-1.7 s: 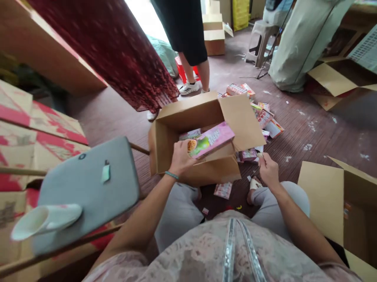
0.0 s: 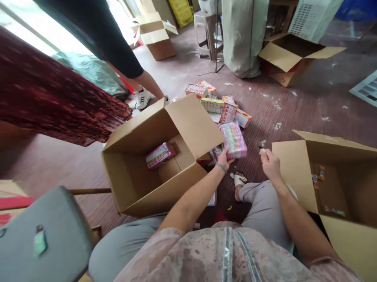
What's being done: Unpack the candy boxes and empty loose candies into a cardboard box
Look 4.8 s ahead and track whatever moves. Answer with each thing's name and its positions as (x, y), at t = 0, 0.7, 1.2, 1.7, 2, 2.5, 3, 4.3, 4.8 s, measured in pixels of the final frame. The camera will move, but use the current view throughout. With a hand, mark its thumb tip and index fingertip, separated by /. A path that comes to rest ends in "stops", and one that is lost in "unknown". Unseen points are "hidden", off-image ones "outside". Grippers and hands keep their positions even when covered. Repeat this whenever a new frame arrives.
pink candy box: (160, 154) (159, 155) (165, 163) (170, 164) (162, 155) (186, 162) (187, 162) (219, 188) (219, 188)
large cardboard box with open flaps: (158, 158) (158, 158) (158, 158) (158, 158) (158, 158) (158, 158) (158, 158) (166, 159) (164, 149)
small pale green box cutter: (263, 147) (247, 143) (239, 144) (238, 141) (229, 147) hidden hidden (240, 166) (227, 171)
left hand: (231, 146)/(230, 148) (160, 153)/(153, 144) (167, 164)/(161, 154) (156, 172)/(154, 167) (148, 170)/(139, 161) (176, 182)/(162, 175) (177, 181)/(167, 173) (168, 175)/(181, 180) unknown
right hand: (262, 149)/(259, 155) (245, 145)/(246, 150) (237, 146)/(241, 152) (233, 140)/(240, 149) (226, 144)/(231, 152) (168, 179)/(172, 177) (196, 152)/(201, 151) (238, 166)/(240, 170) (224, 172)/(228, 174)

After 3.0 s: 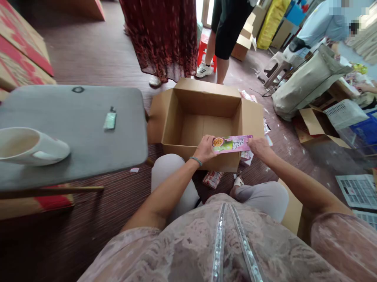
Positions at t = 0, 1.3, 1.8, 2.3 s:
pink candy box: (232, 144) (232, 179) stops
large cardboard box with open flaps: (203, 124) (209, 131) (214, 123) (218, 116)
small pale green box cutter: hidden (261, 173) (248, 170) (246, 170)
left hand: (218, 152)/(217, 141) (209, 143)/(205, 153) unknown
right hand: (253, 143)/(251, 145) (262, 172)/(256, 176) (247, 170)/(245, 173) (246, 169)/(244, 173)

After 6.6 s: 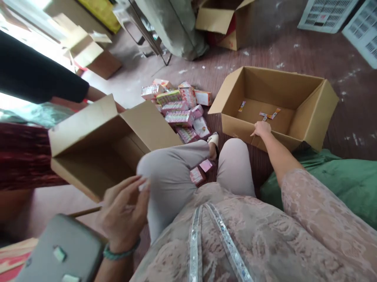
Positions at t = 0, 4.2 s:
cardboard box with loose candies: (274, 108) (254, 114)
left hand: (147, 184)/(144, 180) (159, 190)/(159, 194)
right hand: (251, 136)/(255, 130) (275, 141)/(282, 141)

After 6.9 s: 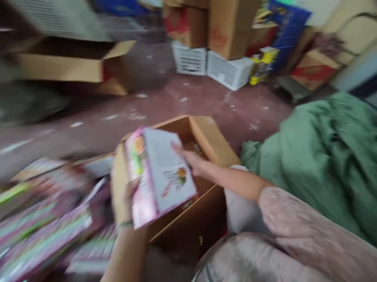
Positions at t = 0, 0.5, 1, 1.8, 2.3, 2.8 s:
pink candy box: (158, 174) (166, 176) (174, 179) (169, 158) (185, 154) (182, 173)

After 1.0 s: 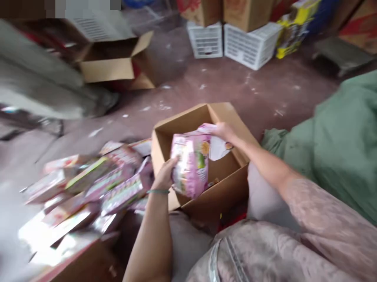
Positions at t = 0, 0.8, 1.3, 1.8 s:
pink candy box: (193, 163) (187, 144) (201, 141) (200, 158)
left hand: (182, 154)/(183, 158) (168, 146)/(177, 142) (171, 149)/(177, 147) (176, 150)/(182, 150)
right hand: (199, 133)/(210, 133) (195, 158)/(199, 132) (204, 155)/(197, 137) (209, 156)/(201, 151)

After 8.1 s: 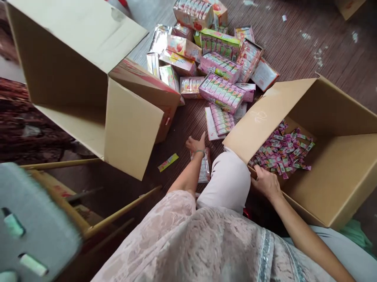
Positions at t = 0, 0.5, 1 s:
cardboard box with loose candies: (309, 149) (310, 150) (318, 177)
red candy box: (202, 166) (203, 156) (226, 137)
left hand: (206, 135)/(193, 139) (206, 157)/(193, 149) (225, 135)/(221, 101)
right hand: (249, 175)/(253, 171) (249, 171)/(255, 166) (263, 162)/(267, 149)

